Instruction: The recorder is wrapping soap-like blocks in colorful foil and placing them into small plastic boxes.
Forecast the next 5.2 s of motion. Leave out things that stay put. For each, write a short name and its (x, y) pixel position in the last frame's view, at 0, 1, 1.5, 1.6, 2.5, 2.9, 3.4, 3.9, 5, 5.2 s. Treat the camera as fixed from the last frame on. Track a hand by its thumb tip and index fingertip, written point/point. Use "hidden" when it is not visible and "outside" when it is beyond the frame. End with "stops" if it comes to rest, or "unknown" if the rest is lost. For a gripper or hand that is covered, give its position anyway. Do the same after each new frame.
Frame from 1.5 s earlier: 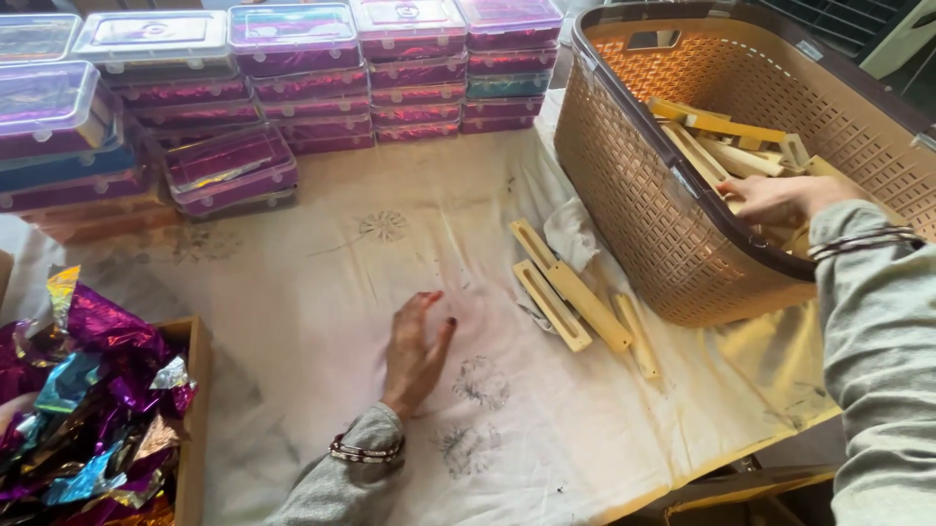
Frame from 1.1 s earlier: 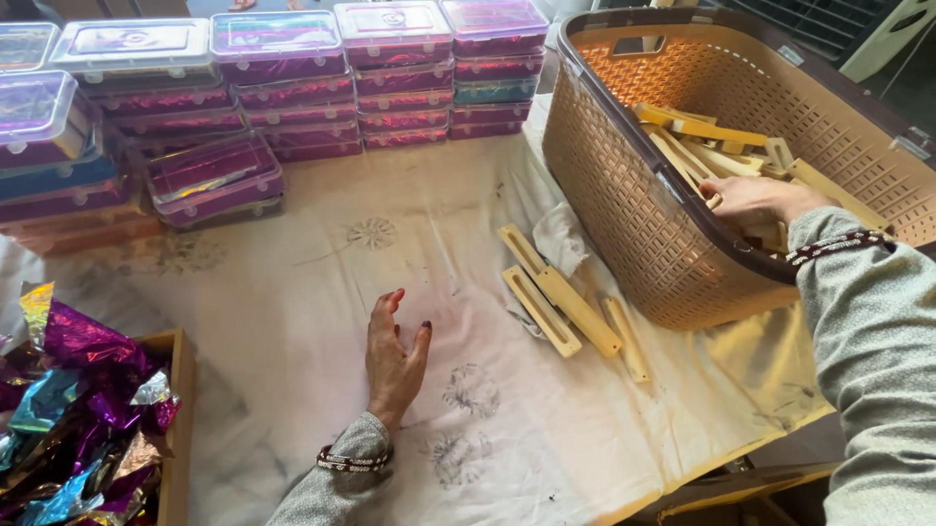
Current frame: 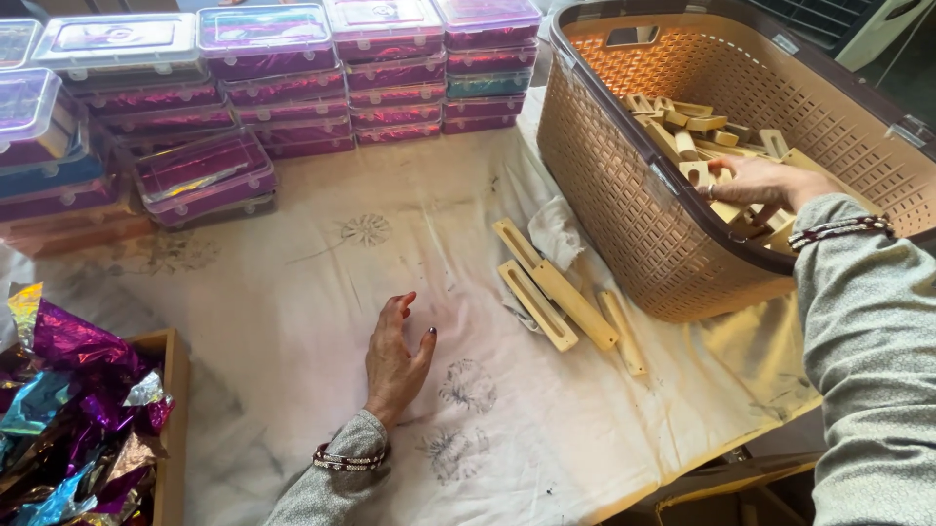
bunch of cream slotted blocks: hidden (722, 187) (811, 131) (817, 131) (453, 320) (415, 296) (247, 287) (185, 301) (162, 387) (162, 387)
cream slotted block: (575, 304) (575, 304) (575, 304) (575, 304) (553, 288) (557, 293) (524, 281) (278, 348) stops
cream slotted block: hidden hidden hidden hidden hidden hidden hidden hidden (446, 286) (404, 258)
cream slotted block: hidden hidden hidden hidden hidden hidden hidden hidden (423, 334) (387, 320)
left hand: (430, 333)/(412, 293) (433, 332)/(414, 291) (436, 324)/(417, 286) (435, 322)/(416, 284) (473, 352)/(437, 286) (433, 326)/(407, 283) (315, 287)/(259, 277) (243, 304)/(176, 284) (419, 381)/(425, 368) (420, 386)/(427, 371)
right hand: (693, 191)/(710, 162) (675, 180)/(680, 158) (871, 106)/(855, 87) (872, 115)/(851, 93) (549, 293)/(564, 261) (557, 311)/(573, 272) (535, 306)/(550, 265) (320, 310)/(319, 282) (445, 321)/(454, 268) (399, 298)/(421, 249)

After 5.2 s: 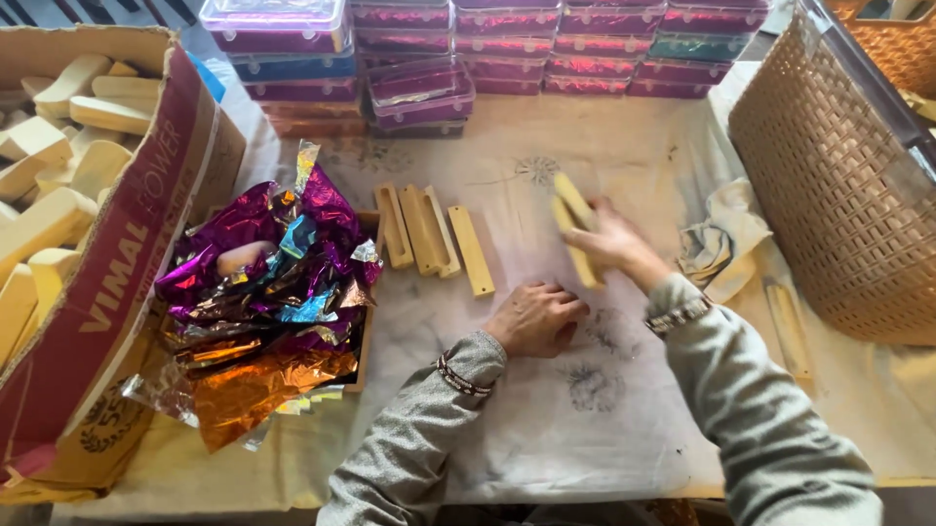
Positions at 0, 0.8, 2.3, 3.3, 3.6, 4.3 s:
white wiping rag: (724, 240) (724, 240) (575, 272) (640, 243) (562, 258) (561, 242)
cream slotted block: (575, 205) (443, 219) (443, 219) (567, 224) (588, 231) (557, 249)
cream slotted block: (575, 245) (435, 241) stops
left hand: (568, 323)/(577, 312) (551, 290)/(556, 280) (533, 276)/(532, 265) (557, 250)/(544, 237) (555, 272)/(554, 256) (542, 238)/(535, 216)
right hand: (565, 239)/(590, 200) (741, 299)/(750, 278) (568, 284)/(564, 247) (627, 249)/(628, 221) (561, 254)/(562, 229) (566, 243)/(558, 225)

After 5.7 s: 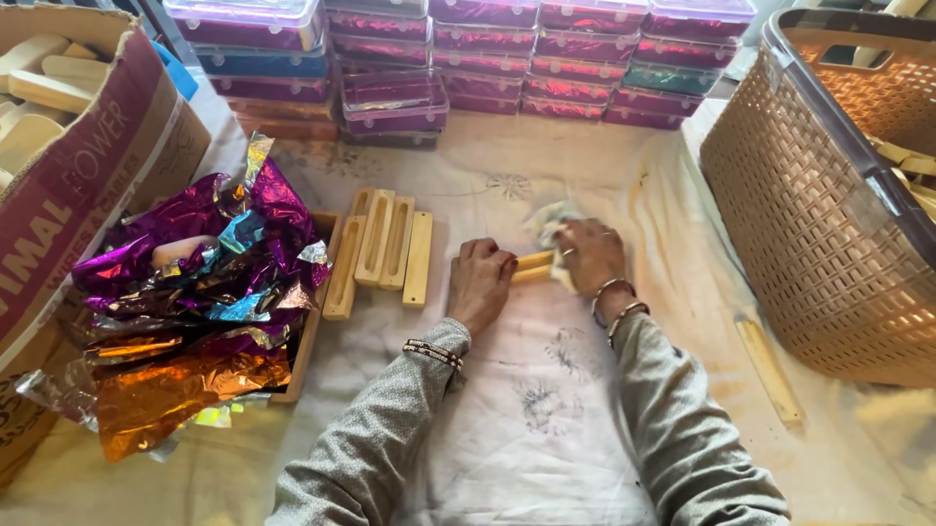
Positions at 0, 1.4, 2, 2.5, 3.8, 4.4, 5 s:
white wiping rag: (554, 234) (569, 243) (560, 254) (536, 270) (581, 247) (592, 250) (541, 286)
cream slotted block: (418, 259) (418, 259) (418, 259) (418, 259) (425, 232) (500, 250) (534, 285)
cream slotted block: (529, 266) (535, 257) (532, 254) (547, 256) (464, 202) (562, 219) (562, 219)
left hand: (517, 270)/(510, 257) (524, 272)/(511, 260) (517, 259)/(514, 248) (518, 268)/(507, 253) (434, 271)/(448, 226) (501, 277)/(472, 263) (530, 304)/(514, 281)
right hand: (558, 242)/(560, 231) (570, 236)/(569, 231) (549, 240)/(551, 227) (531, 260)/(525, 244) (576, 240)/(587, 221) (589, 268)/(587, 244) (542, 288)/(542, 265)

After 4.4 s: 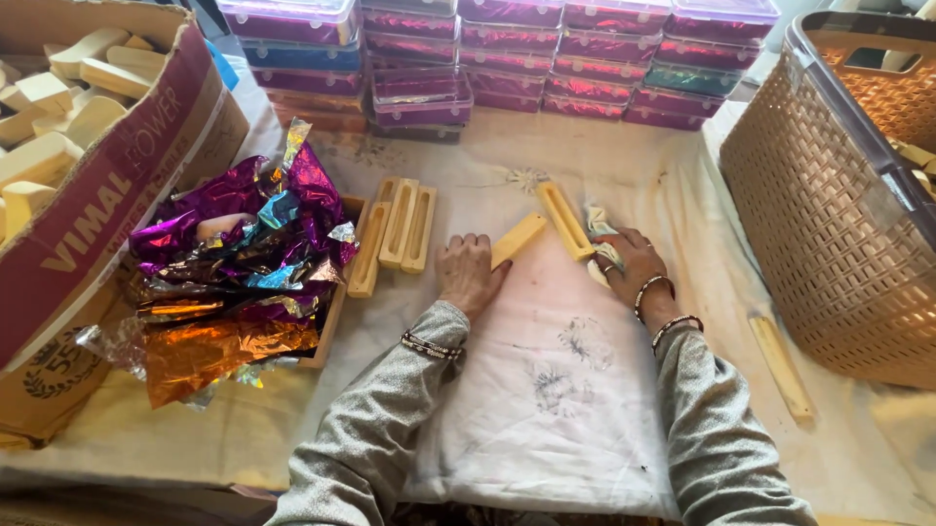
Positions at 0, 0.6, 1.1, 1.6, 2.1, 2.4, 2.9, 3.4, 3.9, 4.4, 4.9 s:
white wiping rag: (603, 245) (552, 277) (539, 276) (610, 228) (590, 244) (532, 239) (608, 240) (557, 257) (612, 253) stops
cream slotted block: (513, 241) (545, 275) (581, 265) (556, 263) (557, 263) (571, 264) (567, 261) (550, 265) (539, 222) (569, 195) (569, 195)
cream slotted block: (420, 228) (420, 228) (420, 228) (420, 228) (420, 228) (420, 228) (420, 228) (420, 228) (420, 228) (420, 228) (551, 280)
left hand: (513, 267)/(486, 254) (541, 294)/(526, 272) (540, 270)/(527, 269) (541, 275)/(521, 259) (535, 276)/(522, 264) (527, 261)/(524, 259) (531, 270)/(526, 261) (533, 278)/(523, 258) (516, 246)/(506, 239) (477, 240)/(486, 193) (506, 279)/(527, 250)
right hand: (599, 263)/(598, 240) (553, 279)/(553, 257) (559, 273)/(548, 244) (617, 240)/(621, 222) (597, 263)/(590, 239) (560, 262)/(554, 239) (614, 257)/(610, 232) (570, 273)/(558, 242) (628, 256)/(633, 235) stops

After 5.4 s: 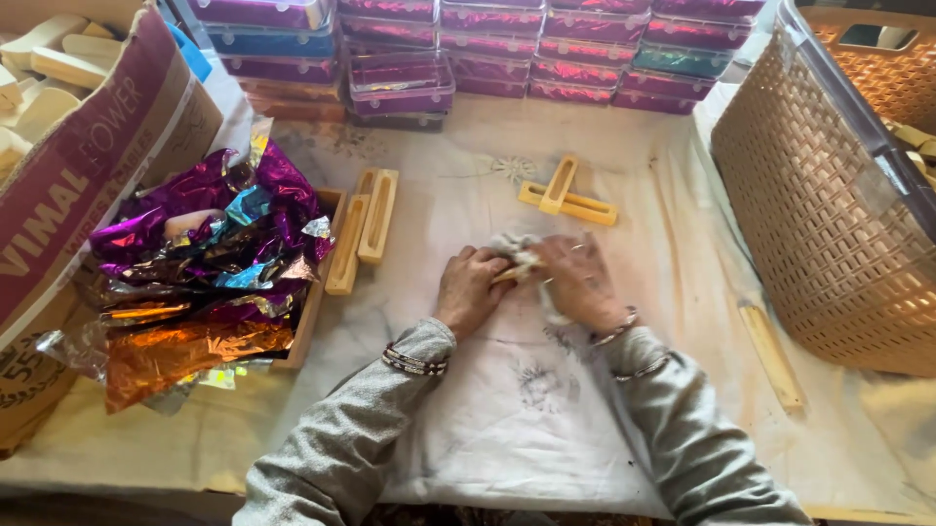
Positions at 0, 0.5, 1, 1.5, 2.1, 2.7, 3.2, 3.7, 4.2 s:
white wiping rag: (522, 259) (501, 269) (572, 246) (534, 267) (513, 268) (579, 235) (582, 251) (534, 267) (509, 279)
cream slotted block: (521, 270) (547, 264) (537, 270) (522, 280) (507, 301) (540, 274) (535, 271) (527, 283) (560, 265)
left hand: (511, 282)/(510, 268) (505, 264)/(499, 241) (524, 293)/(526, 266) (526, 293)/(506, 241) (505, 259)/(527, 258) (512, 299)/(497, 276) (518, 297)/(505, 263) (507, 279)/(499, 273) (509, 292)/(506, 277)
right hand: (541, 275)/(531, 245) (517, 278)/(520, 249) (575, 247)/(584, 230) (542, 271)/(539, 249) (502, 312)/(501, 258) (570, 253)/(577, 225) (580, 254)/(580, 230) (542, 278)/(527, 248) (535, 280)/(518, 253)

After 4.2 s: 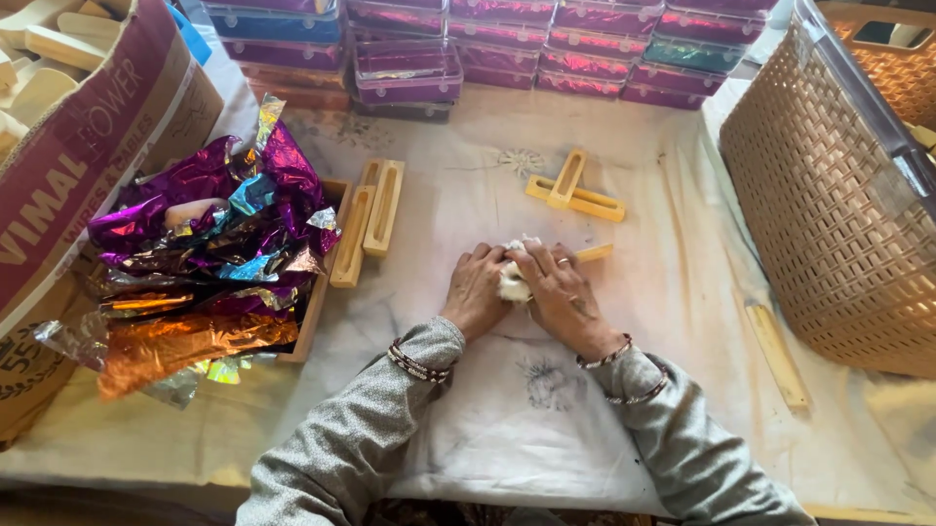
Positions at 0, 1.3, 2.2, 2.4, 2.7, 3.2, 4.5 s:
white wiping rag: (516, 273) (595, 243) (596, 246) (603, 243) (611, 234) (610, 256) (552, 274)
cream slotted block: (567, 260) (547, 189) (611, 186) stops
cream slotted block: (383, 206) (383, 206) (457, 222) (568, 278) (556, 275) (564, 270) (567, 252)
left hand: (515, 286)/(512, 271) (503, 203)/(506, 189) (438, 223)/(438, 220) (529, 278)/(540, 250) (525, 281)/(520, 268) (532, 278)/(528, 270) (544, 298)/(529, 268)
right hand: (543, 275)/(526, 247) (604, 258)/(598, 225) (602, 259)/(601, 227) (613, 257)/(603, 226) (612, 240)/(610, 209) (611, 260)/(600, 238) (557, 280)/(539, 249)

